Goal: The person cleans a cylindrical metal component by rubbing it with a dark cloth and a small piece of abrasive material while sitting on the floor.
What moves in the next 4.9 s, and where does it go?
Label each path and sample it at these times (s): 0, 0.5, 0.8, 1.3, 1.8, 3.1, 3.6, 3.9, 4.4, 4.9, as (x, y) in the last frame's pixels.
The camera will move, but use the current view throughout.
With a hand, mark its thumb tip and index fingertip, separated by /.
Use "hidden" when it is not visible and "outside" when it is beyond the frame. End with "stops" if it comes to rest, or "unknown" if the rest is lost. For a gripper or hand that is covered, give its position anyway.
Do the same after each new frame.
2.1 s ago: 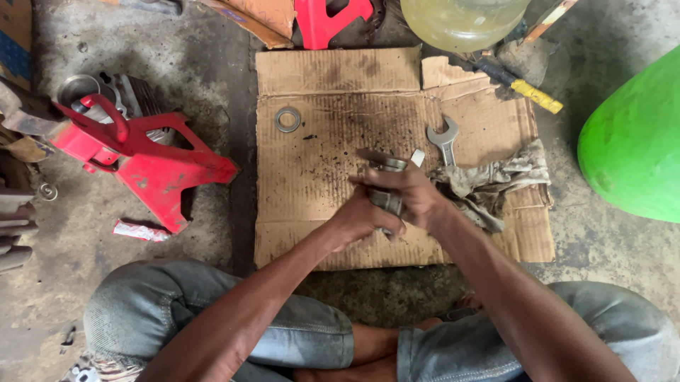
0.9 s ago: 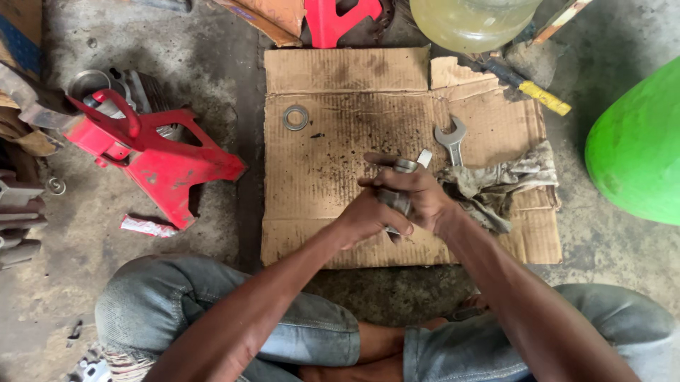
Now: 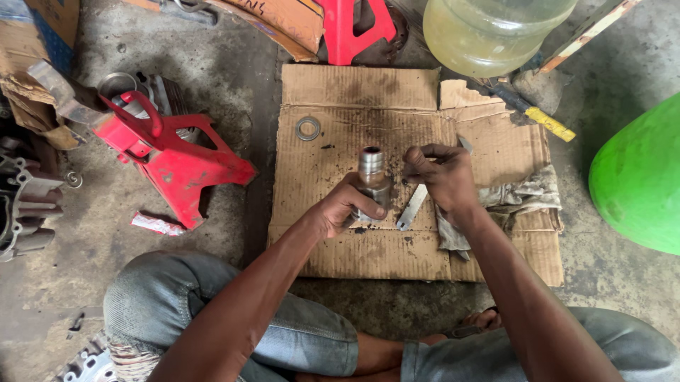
cylindrical metal component: (372, 186) (367, 188) (368, 189) (371, 197) (369, 202) (378, 200) (373, 200) (377, 200) (379, 201) (366, 190)
small dark piece of sandpaper: (416, 160) (408, 159) (389, 167) (371, 184) (369, 190) (375, 190) (381, 189) (389, 186) (393, 184) (415, 167)
left hand: (381, 212)/(391, 191) (356, 146)/(383, 173) (353, 146)/(380, 167) (361, 156)/(370, 175) (365, 160)/(375, 169) (368, 153)/(375, 168) (368, 156)/(375, 171) (367, 159)/(379, 167) (366, 157)/(384, 169) (343, 138)/(378, 164)
right hand: (408, 154)/(405, 162) (412, 159)/(407, 150) (393, 167)/(389, 157) (403, 184)/(376, 184) (405, 181)/(381, 187) (404, 189)/(385, 194) (410, 175)/(385, 181) (414, 173)/(392, 177) (417, 174)/(396, 178) (429, 169)/(417, 161)

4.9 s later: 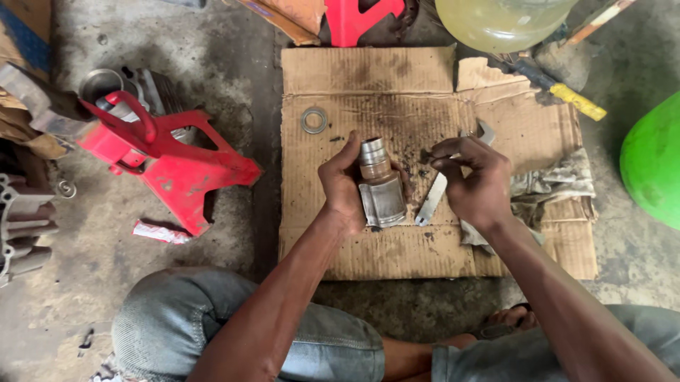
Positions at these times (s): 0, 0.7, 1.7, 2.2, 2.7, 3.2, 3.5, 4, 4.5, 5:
cylindrical metal component: (379, 188) (385, 188) (388, 199) (388, 199) (380, 196) (383, 190) (391, 192) (406, 186) (409, 179) (410, 179)
small dark piece of sandpaper: (430, 158) (391, 173) (404, 175) (387, 186) (378, 188) (399, 176) (407, 178) hidden hidden hidden
left hand: (351, 131)/(391, 158) (364, 138)/(389, 165) (370, 152)/(394, 167) (366, 153)/(397, 169) (360, 150)/(392, 161) (371, 153)/(383, 143) (375, 159)/(381, 142) (383, 144)/(413, 160) (419, 227)/(425, 206) (414, 218)/(402, 198)
right hand: (446, 159)/(433, 151) (410, 169)/(403, 167) (424, 163)/(408, 168) (410, 161)/(396, 173) (406, 164)/(389, 171) (396, 194)/(390, 163) (380, 203)/(389, 165) (406, 165)/(415, 133) (414, 165)/(414, 128) (404, 174)/(430, 139)

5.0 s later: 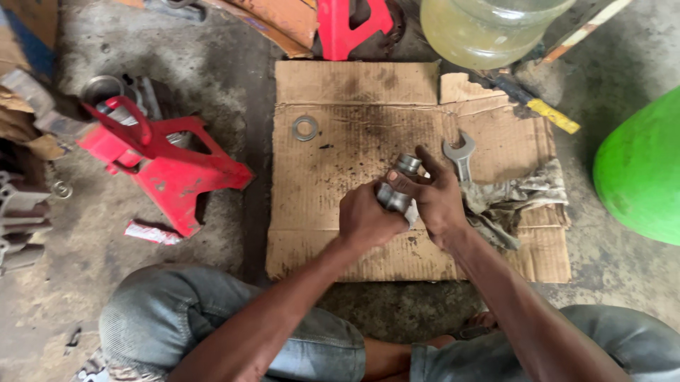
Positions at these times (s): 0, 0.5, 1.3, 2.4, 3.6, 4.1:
cylindrical metal component: (398, 187) (398, 183) (397, 186) (407, 201) (406, 188) (405, 193)
left hand: (402, 224)/(391, 205) (408, 209)/(386, 191) (407, 214)/(379, 196) (417, 247)/(414, 224) (416, 237)/(415, 176) (409, 236)/(413, 209)
right hand: (393, 181)/(418, 149) (389, 185)/(420, 151) (382, 185)/(417, 159) (398, 199)/(382, 156) (389, 183)/(387, 144) (395, 182)/(378, 146)

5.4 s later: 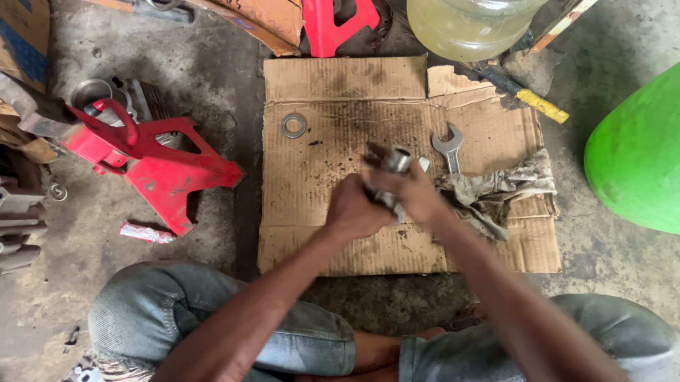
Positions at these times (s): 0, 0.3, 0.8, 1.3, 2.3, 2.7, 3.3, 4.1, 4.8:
cylindrical metal component: (389, 178) (385, 181) (383, 186) (382, 186) (385, 192) (392, 193) (397, 191) (328, 175) (325, 192)
small dark piece of sandpaper: hidden hidden hidden hidden hidden hidden hidden (406, 169) (373, 180)
left hand: (392, 223)/(384, 200) (382, 220)/(378, 194) (383, 214)/(373, 193) (384, 212)/(358, 187) (393, 239)/(388, 213) (387, 239)/(392, 221) (395, 232)/(397, 212) (322, 206)/(316, 179) (302, 204)/(307, 172)
right hand: (366, 174)/(369, 144) (363, 168)/(362, 155) (366, 168)/(360, 180) (366, 171)/(361, 185) (373, 185)/(348, 171) (403, 181)/(339, 178) (393, 171)/(352, 166) (378, 184)/(414, 150) (371, 187)/(362, 168)

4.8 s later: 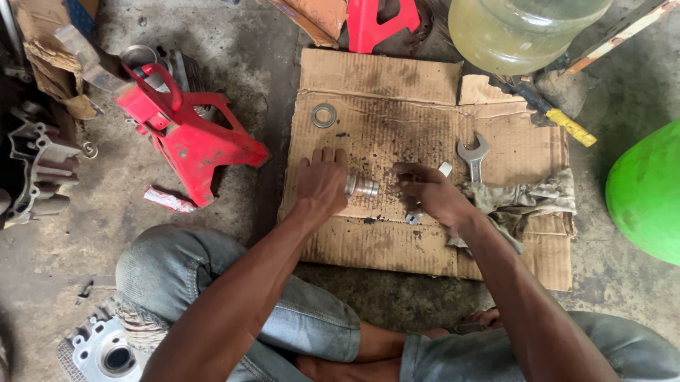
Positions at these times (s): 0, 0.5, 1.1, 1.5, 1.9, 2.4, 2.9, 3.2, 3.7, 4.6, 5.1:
small dark piece of sandpaper: (402, 177) (392, 179) (363, 177) (362, 174) (358, 173) (356, 167) (353, 166) (355, 166) (356, 170) (365, 173) (373, 171)
left hand: (327, 193)/(336, 162) (333, 197)/(327, 167) (336, 192)/(334, 164) (338, 197)/(335, 164) (338, 198)/(330, 165) (343, 201)/(331, 164) (336, 198)/(328, 163) (341, 197)/(335, 159) stops
right hand: (400, 183)/(391, 165) (393, 183)/(393, 175) (369, 176)/(354, 161) (366, 185)/(362, 169) (374, 224)/(361, 164) (363, 207)/(362, 144) (376, 206)/(352, 153) (369, 200)/(349, 153) (351, 184)/(351, 170) (363, 176)/(360, 165) (367, 165)/(377, 178)

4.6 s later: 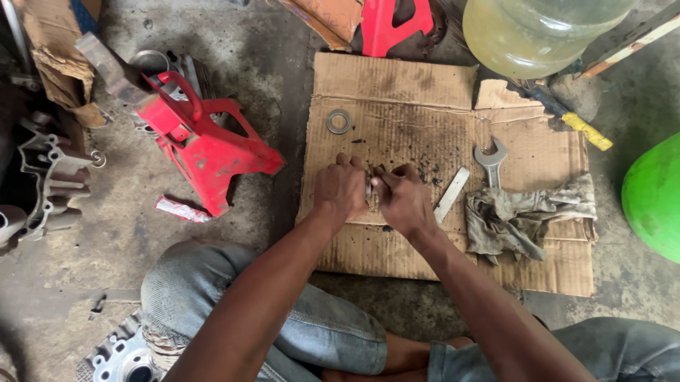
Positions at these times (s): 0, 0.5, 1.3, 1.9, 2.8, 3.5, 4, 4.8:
cylindrical metal component: (368, 185) (369, 185) (371, 188) (370, 191) (371, 189) (370, 188) (370, 179) (420, 172)
small dark piece of sandpaper: (379, 178) (386, 176) (382, 183) (380, 189) (382, 186) (385, 193) (429, 177) (469, 147)
left hand: (356, 203)/(349, 169) (355, 207)/(348, 173) (355, 199)/(349, 176) (358, 200)/(351, 175) (358, 199)/(352, 175) (356, 203)/(352, 176) (369, 208)/(357, 191) (428, 192)/(420, 153)
right hand: (377, 182)/(374, 171) (380, 170)/(389, 183) (381, 173)/(388, 191) (376, 180)/(382, 186) (380, 173)/(385, 180) (387, 187)/(389, 190) (428, 181)/(426, 177) (462, 158)/(463, 146)

